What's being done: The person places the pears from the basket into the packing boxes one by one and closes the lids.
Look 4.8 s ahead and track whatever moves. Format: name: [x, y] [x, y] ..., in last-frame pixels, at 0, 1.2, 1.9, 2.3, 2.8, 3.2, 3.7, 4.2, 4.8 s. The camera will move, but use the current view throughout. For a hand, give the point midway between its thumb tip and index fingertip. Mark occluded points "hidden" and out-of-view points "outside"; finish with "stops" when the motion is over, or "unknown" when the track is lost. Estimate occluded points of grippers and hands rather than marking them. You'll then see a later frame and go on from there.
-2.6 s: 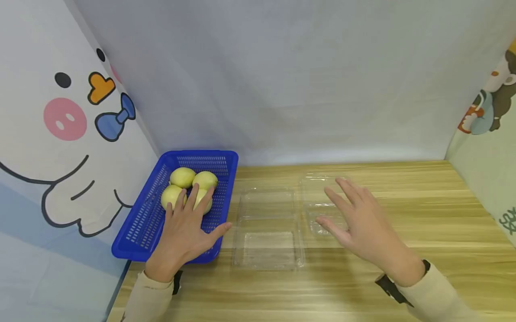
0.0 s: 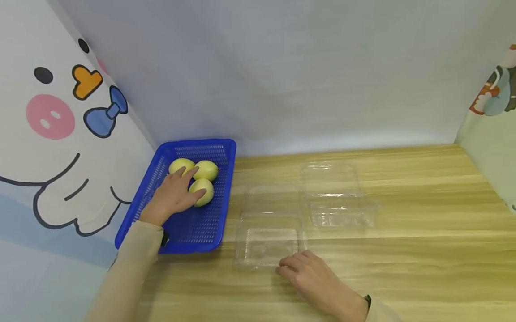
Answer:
yellow pear: [202, 192] [196, 184] [241, 210] [255, 232] [259, 242] [259, 242] [262, 245] stops
left hand: [202, 177] [202, 181] [243, 205] [256, 225] [260, 236] [258, 229] [225, 176] [207, 170] [206, 179]

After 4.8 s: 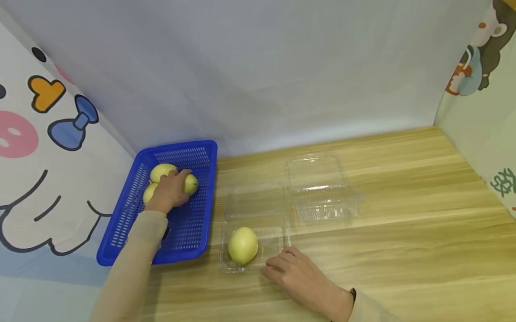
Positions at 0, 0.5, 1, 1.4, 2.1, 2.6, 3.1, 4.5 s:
yellow pear: [187, 184] [189, 186] [224, 191] [264, 221] [273, 240] [269, 242] stops
left hand: [190, 182] [192, 182] [223, 188] [261, 214] [269, 228] [260, 202] [254, 176] [245, 167]

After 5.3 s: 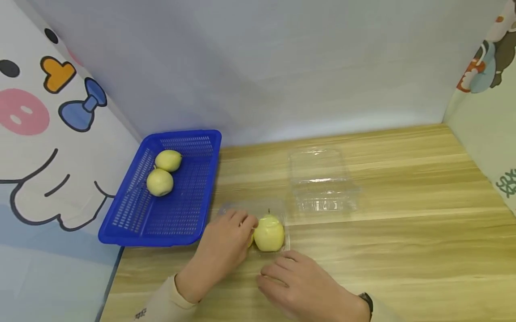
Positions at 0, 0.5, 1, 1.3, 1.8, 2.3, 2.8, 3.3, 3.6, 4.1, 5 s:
clear plastic clamshell box: [322, 182] [322, 182] [322, 182] [322, 182] [322, 182] [322, 182] [322, 182] [318, 181] [321, 186] [323, 195] [320, 198]
left hand: [249, 222] [255, 250] [223, 245] [218, 244] [217, 245] [216, 245] [226, 250] [232, 247] [232, 238] [189, 176] [170, 174]
right hand: [256, 275] [268, 240] [266, 241] [274, 248] [280, 244] [279, 245] [273, 250] [301, 195] [313, 203] [317, 228] [317, 235]

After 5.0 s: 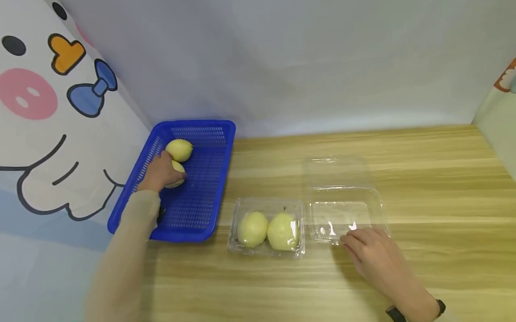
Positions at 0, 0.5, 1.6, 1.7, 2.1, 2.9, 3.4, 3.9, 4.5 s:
yellow pear: [173, 174] [174, 175] [297, 200] [313, 207] [337, 222] [347, 237] stops
yellow pear: [179, 150] [179, 150] [179, 150] [179, 150] [179, 150] [179, 150] [181, 151] [183, 151] [186, 163]
left hand: [180, 166] [180, 170] [298, 193] [310, 200] [331, 212] [292, 180] [203, 140] [187, 150] [189, 159]
right hand: [335, 238] [334, 238] [338, 239] [338, 240] [340, 243] [338, 247] [339, 248] [336, 253] [338, 253]

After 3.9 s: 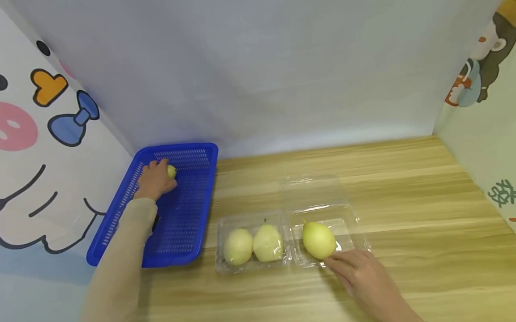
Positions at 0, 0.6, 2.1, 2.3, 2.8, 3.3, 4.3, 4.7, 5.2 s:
yellow pear: [167, 172] [170, 183] [346, 225] [343, 228] stops
clear plastic clamshell box: [324, 221] [324, 221] [324, 221] [324, 221] [324, 221] [324, 221] [321, 209] [326, 229] [325, 229]
left hand: [171, 170] [173, 179] [339, 224] [336, 224] [327, 211] [299, 187] [292, 164] [302, 231] [293, 243]
right hand: [318, 261] [320, 261] [314, 262] [313, 259] [312, 256] [314, 250] [322, 259] [320, 264] [341, 258]

